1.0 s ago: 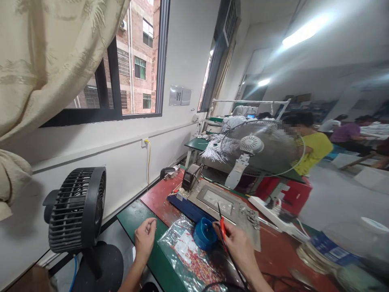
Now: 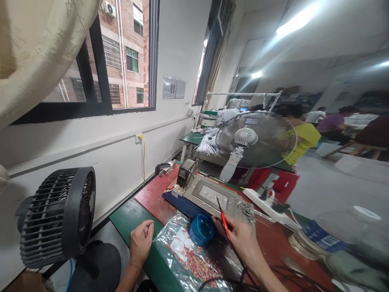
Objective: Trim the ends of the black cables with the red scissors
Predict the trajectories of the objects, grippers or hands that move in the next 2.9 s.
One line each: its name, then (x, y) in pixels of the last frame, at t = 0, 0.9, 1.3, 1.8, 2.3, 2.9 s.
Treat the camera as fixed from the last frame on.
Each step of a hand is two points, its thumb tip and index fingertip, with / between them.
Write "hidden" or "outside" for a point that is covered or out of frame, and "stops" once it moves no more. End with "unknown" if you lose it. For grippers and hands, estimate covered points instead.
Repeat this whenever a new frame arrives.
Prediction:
red scissors: (224, 221) (223, 187) stops
right hand: (215, 217)/(214, 223) (218, 187)/(220, 192) (218, 187)/(220, 193) (217, 187)/(220, 193) (219, 188)/(220, 193) (221, 191)/(220, 193)

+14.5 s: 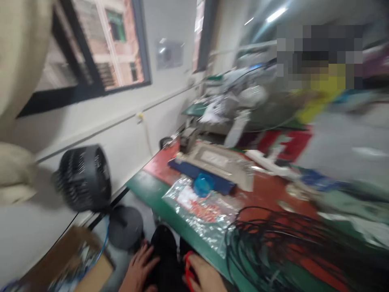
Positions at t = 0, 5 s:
left hand: outside/(160, 264) (191, 218)/(194, 229)

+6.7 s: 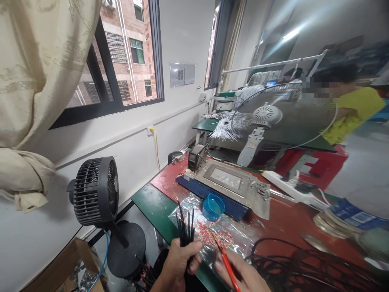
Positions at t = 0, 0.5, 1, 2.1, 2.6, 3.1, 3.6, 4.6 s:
red scissors: (226, 260) (223, 262) (221, 263) (219, 252) (213, 256) (211, 257) (214, 254) (214, 258)
bundle of black cables: (185, 232) (189, 232) (190, 231) (188, 239) (189, 239) (190, 240) (189, 239) (187, 238)
left hand: (201, 240)/(200, 254) (205, 243)/(203, 247) (206, 242)/(204, 246) (203, 252)/(204, 255) (200, 249)/(204, 270) (201, 251)/(201, 274) (199, 250)/(202, 269) (198, 248)/(199, 257)

